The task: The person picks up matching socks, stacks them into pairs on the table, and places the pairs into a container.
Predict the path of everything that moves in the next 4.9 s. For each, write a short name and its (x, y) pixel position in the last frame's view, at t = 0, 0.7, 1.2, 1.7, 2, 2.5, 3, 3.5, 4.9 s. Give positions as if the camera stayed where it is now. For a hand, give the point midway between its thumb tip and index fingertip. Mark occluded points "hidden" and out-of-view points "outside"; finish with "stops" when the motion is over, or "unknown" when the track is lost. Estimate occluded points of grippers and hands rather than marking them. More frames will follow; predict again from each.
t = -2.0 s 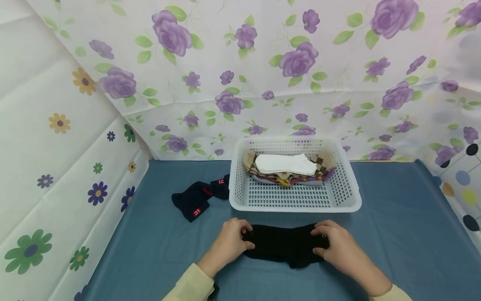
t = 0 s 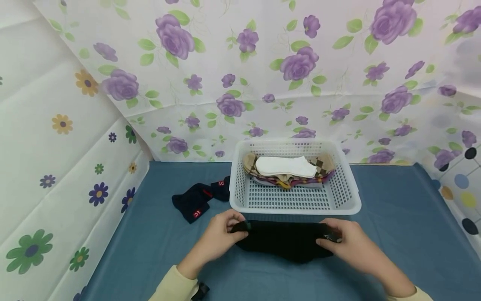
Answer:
pair of black socks: (284, 240) (285, 193) (286, 159) (287, 160) (286, 162) (285, 164) (287, 163) stops
left hand: (244, 226) (240, 184) (247, 148) (253, 150) (251, 153) (246, 154) (248, 144) (238, 149) (214, 205)
right hand: (309, 233) (319, 191) (313, 154) (310, 148) (310, 153) (313, 160) (317, 157) (313, 160) (306, 234)

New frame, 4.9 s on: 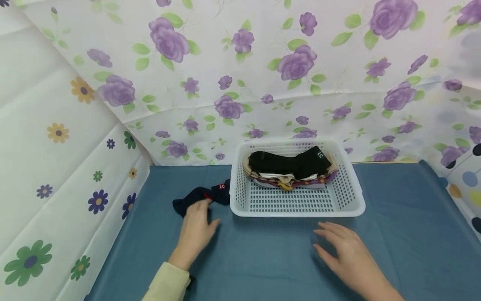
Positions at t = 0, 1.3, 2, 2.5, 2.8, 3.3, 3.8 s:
navy sock with red markings: (192, 199) (233, 234) (283, 235) (287, 246) (288, 252) (289, 240) (287, 239)
left hand: (214, 209) (242, 240) (291, 249) (288, 229) (295, 237) (280, 238) (258, 237)
right hand: (309, 237) (301, 243) (286, 244) (289, 232) (285, 239) (303, 225) (321, 221)

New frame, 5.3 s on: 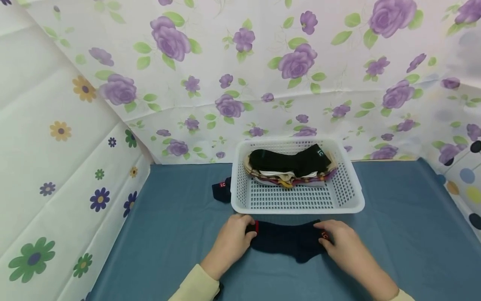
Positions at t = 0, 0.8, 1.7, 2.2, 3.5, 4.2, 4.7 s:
navy sock with red markings: (222, 191) (222, 191) (222, 191) (227, 187) (263, 204) (288, 218) (286, 214)
left hand: (252, 227) (252, 230) (231, 181) (234, 194) (264, 204) (278, 211) (282, 212)
right hand: (312, 230) (310, 237) (313, 232) (318, 231) (288, 222) (298, 207) (289, 213)

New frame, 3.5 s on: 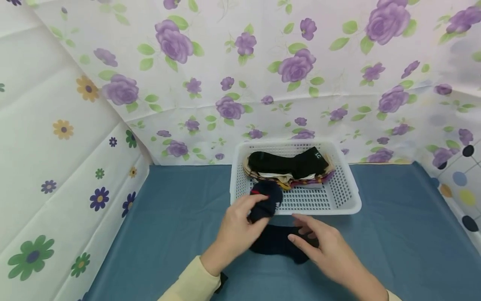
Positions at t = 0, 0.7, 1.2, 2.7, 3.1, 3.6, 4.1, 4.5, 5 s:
navy sock with red markings: (266, 200) (289, 214) (286, 209) (287, 212) (291, 215) (291, 217) (291, 223) (294, 233) (290, 238)
left hand: (264, 204) (277, 211) (281, 211) (252, 202) (258, 209) (249, 205) (247, 208) (251, 224) (248, 228)
right hand: (287, 222) (297, 207) (288, 213) (315, 202) (318, 203) (323, 206) (323, 215) (323, 223) (323, 232)

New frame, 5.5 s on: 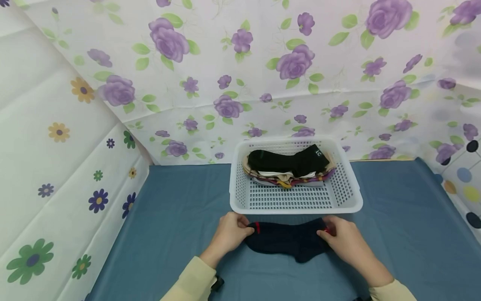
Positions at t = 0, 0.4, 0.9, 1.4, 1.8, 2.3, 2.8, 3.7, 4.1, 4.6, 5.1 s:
navy sock with red markings: (288, 244) (288, 244) (288, 244) (288, 244) (288, 244) (288, 245) (289, 256) (291, 184) (288, 162) stops
navy sock with red markings: (288, 237) (288, 239) (288, 238) (287, 239) (287, 239) (288, 240) (289, 251) (292, 179) (288, 156) (287, 156) (286, 160)
left hand: (248, 225) (254, 226) (255, 229) (259, 232) (256, 233) (252, 224) (253, 240) (250, 179) (248, 152) stops
right hand: (314, 225) (310, 228) (310, 234) (305, 236) (308, 237) (316, 230) (317, 248) (323, 179) (314, 152) (310, 151) (310, 147)

